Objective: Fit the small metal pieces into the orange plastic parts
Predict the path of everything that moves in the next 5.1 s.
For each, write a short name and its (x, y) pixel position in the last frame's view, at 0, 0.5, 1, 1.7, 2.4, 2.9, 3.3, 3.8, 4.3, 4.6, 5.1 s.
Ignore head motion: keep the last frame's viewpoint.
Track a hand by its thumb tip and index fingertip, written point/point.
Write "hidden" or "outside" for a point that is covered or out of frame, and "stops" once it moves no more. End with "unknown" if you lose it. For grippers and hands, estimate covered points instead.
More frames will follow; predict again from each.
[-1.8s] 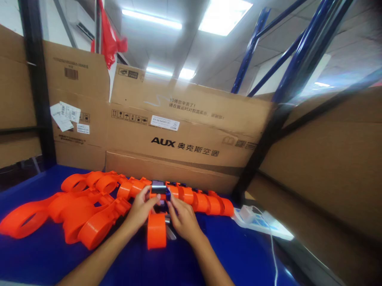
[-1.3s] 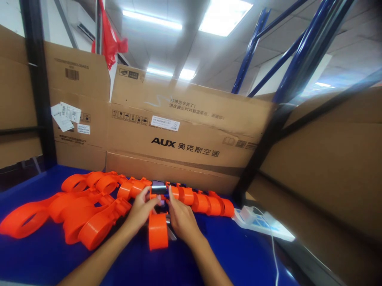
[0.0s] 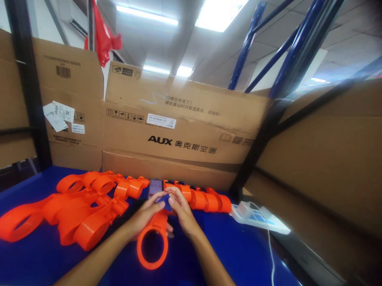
orange plastic tape dispenser: (155, 234) (152, 227) (142, 214) (148, 222) (150, 222) (157, 219) (165, 206) (167, 206) (166, 206) (163, 203) (160, 200)
small blue plastic piece: (162, 199) (160, 196) (139, 182) (148, 189) (151, 191) (154, 191) hidden hidden hidden hidden hidden
blue plastic cover: hidden hidden hidden hidden (166, 193) (174, 189) (174, 198) (174, 198) (175, 201) (175, 206) (169, 205)
left hand: (163, 200)/(168, 193) (159, 193)/(163, 188) (139, 181)/(152, 177) (146, 187)/(154, 181) (150, 189)/(157, 182) (153, 191)/(157, 186) (161, 201)/(156, 184) (162, 204)/(159, 186) (161, 207)/(159, 184) (161, 211)/(160, 184) (161, 202)/(156, 188)
right hand: (170, 196)/(166, 190) (173, 192)/(169, 189) (152, 234)/(148, 213) (174, 202)/(173, 200) (171, 196)/(165, 186) (177, 194)/(176, 182) (172, 204)/(170, 190) (171, 204)/(170, 190) (171, 208)/(172, 188) (167, 216)/(172, 190) (166, 211)/(169, 191)

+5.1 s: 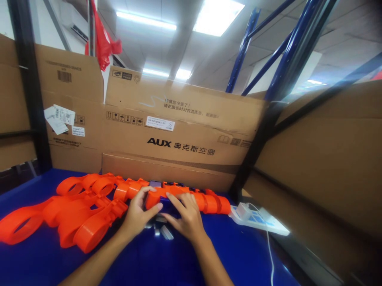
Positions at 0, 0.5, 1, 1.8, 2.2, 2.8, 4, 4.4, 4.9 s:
orange plastic tape dispenser: (159, 201) (156, 203) (162, 198) (165, 202) (209, 216) (243, 243) (239, 245) stops
orange plastic tape dispenser: (224, 205) (224, 205) (224, 205) (224, 205) (224, 205) (224, 205) (222, 197) (193, 186) (152, 197)
dark metal plate: hidden hidden hidden (147, 184) (183, 195) hidden hidden hidden hidden
blue plastic cover: (168, 206) (166, 206) (175, 203) (158, 191) hidden hidden hidden hidden hidden
left hand: (160, 203)/(155, 189) (159, 202)/(153, 191) (157, 202)/(157, 184) (154, 192)/(149, 190) (153, 191)/(152, 188) (159, 198)/(157, 198) (166, 218)/(167, 223) (161, 202)/(163, 196) (149, 190)/(148, 184)
right hand: (165, 212)/(167, 192) (164, 213)/(166, 192) (170, 209)/(174, 187) (172, 210)/(170, 193) (210, 213)/(211, 208) (241, 232)/(247, 239) (221, 193)/(224, 191) (197, 189)/(199, 179) (166, 201)/(163, 195)

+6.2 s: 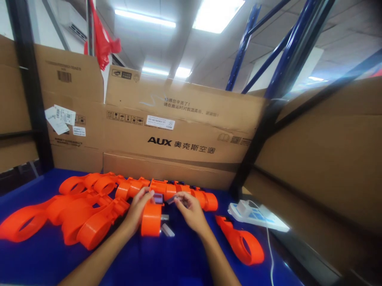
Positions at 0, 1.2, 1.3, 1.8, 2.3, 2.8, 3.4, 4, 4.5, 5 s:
orange plastic tape dispenser: (152, 216) (158, 225) (158, 225) (157, 224) (160, 225) (160, 225) (159, 227) (147, 213) (150, 216) (157, 223)
small silver metal blade: (173, 199) (178, 192) (178, 192) (177, 193) (172, 191) (172, 190) (165, 191) (154, 183) (157, 185) hidden
dark metal plate: hidden hidden hidden hidden hidden hidden hidden hidden (168, 204) (165, 192)
left hand: (153, 192)/(152, 197) (159, 196)/(160, 192) (159, 196)/(160, 192) (160, 196)/(162, 191) (161, 197)/(162, 192) (161, 196)/(163, 191) (161, 197)/(165, 192) (152, 187)/(151, 191) (155, 189)/(156, 193) (159, 194)/(161, 189)
right hand: (175, 199)/(174, 198) (181, 194)/(182, 190) (181, 194)/(181, 190) (179, 196)/(179, 193) (181, 194)/(179, 189) (181, 196)/(179, 191) (175, 200)/(171, 193) (155, 216)/(154, 212) (167, 205)/(168, 205) (170, 197)/(168, 190)

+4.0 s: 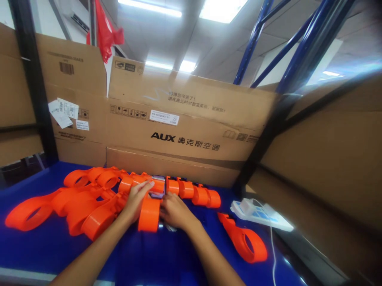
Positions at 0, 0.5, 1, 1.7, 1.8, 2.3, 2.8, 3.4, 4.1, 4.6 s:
orange plastic tape dispenser: (150, 208) (153, 211) (160, 218) (160, 223) (159, 223) (156, 222) stops
dark metal plate: hidden (171, 199) (169, 188) (165, 190) (164, 190) stops
left hand: (155, 182)/(154, 187) (158, 185)/(159, 188) (163, 190)/(165, 185) (165, 197)/(164, 186) (165, 197)/(165, 187) (165, 194)/(163, 187) stops
right hand: (158, 211)/(157, 207) (170, 200)/(171, 200) (174, 193)/(171, 186) (170, 194)/(168, 187) (170, 195)/(167, 186) (178, 196)/(176, 198) (170, 209)/(165, 207) (175, 208)/(172, 206) stops

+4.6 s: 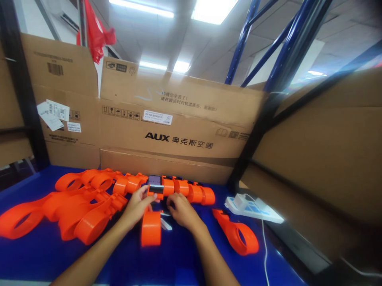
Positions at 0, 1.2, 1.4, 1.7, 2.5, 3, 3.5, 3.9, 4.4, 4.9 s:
orange plastic tape dispenser: (152, 221) (152, 220) (152, 220) (152, 221) (154, 229) (151, 231) (144, 213) (144, 216) (149, 218) (157, 211)
small blue plastic piece: hidden (164, 195) (164, 194) (164, 194) (162, 194) (158, 196) (143, 182) (146, 186) (152, 188) hidden
left hand: (158, 193)/(157, 187) (158, 194)/(156, 185) (158, 193)/(156, 186) (159, 194)/(157, 188) (161, 197)/(157, 177) (162, 199)/(163, 185) (142, 181)/(151, 177) (144, 184)/(153, 178) (151, 186)/(158, 180) unknown
right hand: (171, 206)/(168, 206) (164, 197)/(167, 199) (164, 196)/(167, 200) (164, 197)/(167, 202) (170, 190)/(164, 182) (163, 196)/(167, 193) (152, 219)/(151, 207) (164, 202)/(161, 201) (170, 189)/(164, 183) (171, 191)/(168, 180)

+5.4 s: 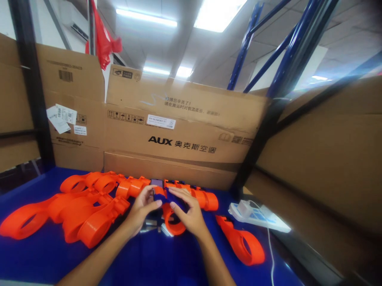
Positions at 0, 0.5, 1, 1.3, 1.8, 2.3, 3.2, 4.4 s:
orange plastic tape dispenser: (167, 210) (167, 206) (161, 197) (158, 198) (157, 199) (171, 218) (196, 176) (223, 203)
blue plastic cover: (174, 198) (175, 198) (171, 200) (168, 202) (166, 203) (172, 202) (188, 160) hidden
left hand: (161, 200)/(159, 186) (161, 201)/(159, 183) (161, 202)/(158, 182) (159, 199)/(153, 188) (157, 198)/(150, 187) (159, 208)/(160, 187) (150, 189)/(152, 191) (146, 195)/(147, 180)
right hand: (172, 202)/(169, 190) (171, 202)/(171, 186) (167, 209)/(170, 188) (164, 210)/(167, 190) (163, 211)/(165, 190) (177, 200)/(167, 195) (203, 181)/(208, 175) (217, 183)/(222, 182)

